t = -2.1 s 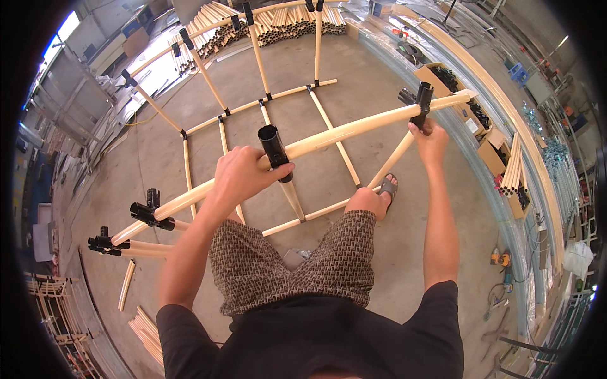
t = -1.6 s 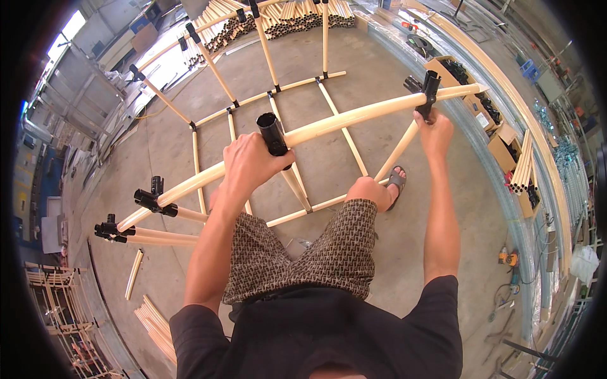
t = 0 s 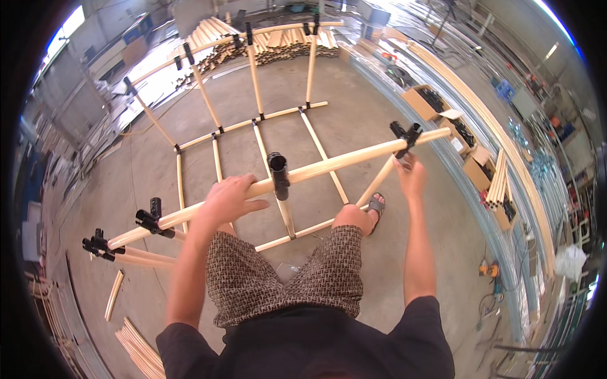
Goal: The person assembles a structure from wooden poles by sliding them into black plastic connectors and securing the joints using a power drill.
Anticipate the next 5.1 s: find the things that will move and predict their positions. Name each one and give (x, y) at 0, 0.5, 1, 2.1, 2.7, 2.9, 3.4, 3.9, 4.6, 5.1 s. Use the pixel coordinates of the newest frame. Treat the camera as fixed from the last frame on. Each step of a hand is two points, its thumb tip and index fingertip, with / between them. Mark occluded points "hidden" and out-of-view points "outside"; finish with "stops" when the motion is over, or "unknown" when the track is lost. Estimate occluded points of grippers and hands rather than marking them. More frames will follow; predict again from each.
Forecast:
teal cordless power drill: hidden hidden hidden (332, 250) (321, 247) (321, 263) (278, 341) (174, 310) (151, 297) (159, 292)
long wooden pole with black connectors: (280, 180) (277, 184) (275, 186) (234, 203) (166, 216) (166, 216) (168, 215) (178, 208) (171, 214) (167, 214)
left hand: (264, 204)/(249, 188) (231, 205)/(218, 201) (239, 211)/(222, 205) (242, 208)/(230, 202) (148, 231)/(137, 222) (97, 231)/(92, 221) (128, 232)/(120, 224) (110, 210)/(134, 212) (116, 211)/(129, 221) (114, 214)/(133, 225)
right hand: (394, 161)/(402, 154) (334, 170)/(332, 156) (325, 154)/(338, 160) (336, 262)/(346, 243) (323, 248)/(341, 236) (323, 263)/(348, 252) (264, 330)/(278, 316) (174, 308)/(169, 292) (152, 297)/(146, 275) (158, 290)/(154, 275)

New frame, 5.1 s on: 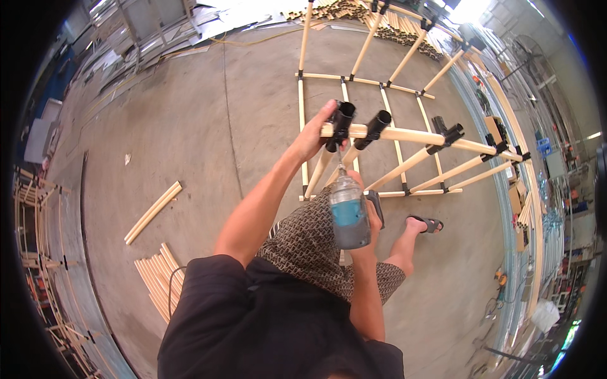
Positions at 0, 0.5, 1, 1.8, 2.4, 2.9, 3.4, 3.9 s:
teal cordless power drill: (350, 214) (364, 218) (358, 221) (342, 221) (342, 221) (344, 222) (337, 220) (336, 220)
left hand: (330, 100)/(348, 125) (340, 104)/(356, 138) (334, 109)/(352, 136) (321, 109)/(345, 135) (322, 106)/(345, 135) (319, 109)/(348, 137) (298, 142)/(314, 137) (300, 139)/(316, 133)
right hand: (346, 211)/(354, 191) (363, 216)/(368, 197) (348, 218)/(357, 204) (340, 217)/(348, 201) stops

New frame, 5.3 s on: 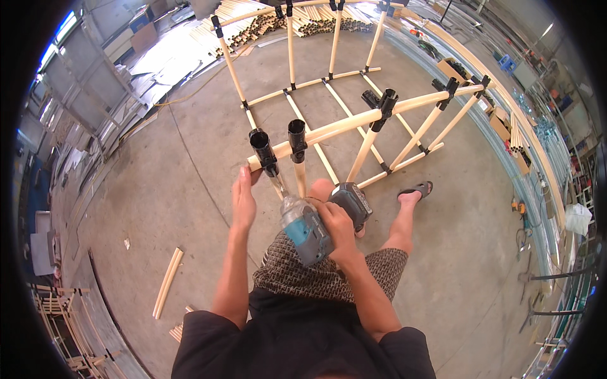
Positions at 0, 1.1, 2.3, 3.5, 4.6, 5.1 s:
teal cordless power drill: (311, 229) (345, 227) (341, 236) (353, 228) (504, 122) (333, 32)
long wooden pole with black connectors: (375, 115) (371, 115) (375, 114) (378, 116) (371, 112) (360, 128)
left hand: (245, 168)/(255, 163) (309, 136)/(288, 137) (308, 138)/(287, 137) (308, 143)/(289, 143) (300, 147)/(285, 143) (278, 181)/(267, 162)
right hand: (312, 226)/(312, 202) (349, 221)/(347, 198) (341, 236)/(344, 219) (344, 228)/(350, 213) (506, 110)/(499, 104) (329, 45)/(328, 42)

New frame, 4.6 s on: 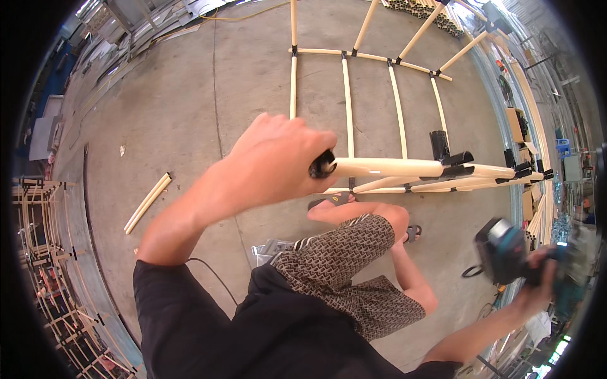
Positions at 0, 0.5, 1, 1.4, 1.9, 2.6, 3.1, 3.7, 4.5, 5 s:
teal cordless power drill: (539, 268) (446, 42) (319, 105) (298, 125) (284, 130) (272, 131) (277, 127) (270, 130) (267, 100) (570, 101)
long wooden pole with black connectors: (432, 169) (402, 182) (389, 209) (393, 213) (393, 216) (396, 219) (402, 218) (414, 223) (393, 231) (406, 208)
left hand: (324, 175)/(308, 161) (277, 214)/(272, 190) (239, 232)/(244, 216) (240, 235)/(244, 222) (249, 243)/(247, 227) (241, 240)/(246, 226) (237, 233)/(239, 220) (246, 235)/(239, 219) (244, 243)/(229, 220) (259, 241)/(238, 200)
right hand: (548, 262)/(549, 246) (433, 57)/(430, 48) (325, 142)/(318, 134) (313, 160)/(305, 154) (312, 163)/(299, 159) (298, 161)/(293, 158) (304, 156)/(299, 131) (296, 160)/(291, 136) (272, 130)/(270, 107) unknown

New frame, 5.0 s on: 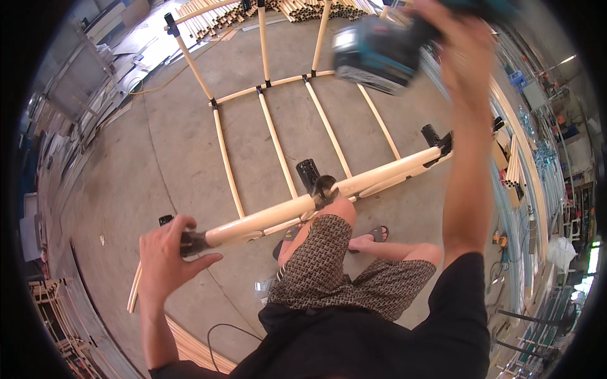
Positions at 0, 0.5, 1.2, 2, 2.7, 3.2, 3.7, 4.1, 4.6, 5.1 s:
teal cordless power drill: (417, 33) (453, 231) (361, 222) (335, 220) (335, 215) (334, 217) (334, 215) (330, 219) stops
long wooden pole with black connectors: (318, 199) (327, 147) (336, 135) (334, 137) (338, 137) (337, 137) (338, 136) (333, 137) (339, 143) (336, 144)
left hand: (215, 259)/(192, 234) (309, 169)/(300, 157) (303, 162)/(296, 142) (302, 161)/(291, 144) (310, 163)/(302, 140) (311, 163)/(301, 139) (309, 163)/(299, 140) (304, 163)/(298, 143) (316, 163)/(317, 133) (324, 158)/(318, 143)
right hand: (422, 5)/outside (461, 220)/(460, 208) (344, 226)/(346, 222) (322, 225)/(330, 209) (322, 222)/(328, 211) (323, 222)/(329, 207) (321, 219)/(330, 204) (323, 221)/(331, 212) stops

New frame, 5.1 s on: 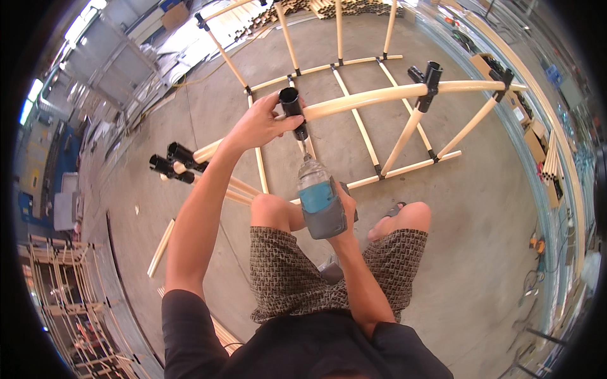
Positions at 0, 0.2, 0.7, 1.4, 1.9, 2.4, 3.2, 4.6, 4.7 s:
teal cordless power drill: (321, 199) (325, 198) (317, 197) (320, 211) (426, 174) (419, 171) (428, 166) (442, 170) (440, 171)
long wooden pole with black connectors: (327, 108) (330, 107) (341, 102) (378, 92) (397, 89) (400, 89) (397, 90) (387, 100) (387, 99)
left hand: (302, 118)/(301, 105) (306, 117)/(303, 107) (295, 113)/(292, 103) (282, 101)/(273, 82) (406, 108)/(393, 98) (406, 104)/(398, 89) (403, 105)/(389, 90) (414, 106)/(408, 102) (412, 105)/(406, 101)
right hand: (308, 200)/(318, 182) (310, 200)/(319, 182) (303, 203)/(311, 187) (319, 210)/(323, 184) (403, 179)/(409, 172) (404, 169)/(404, 165) (414, 169)/(417, 163) (422, 162)/(422, 166) (419, 163)/(420, 166)

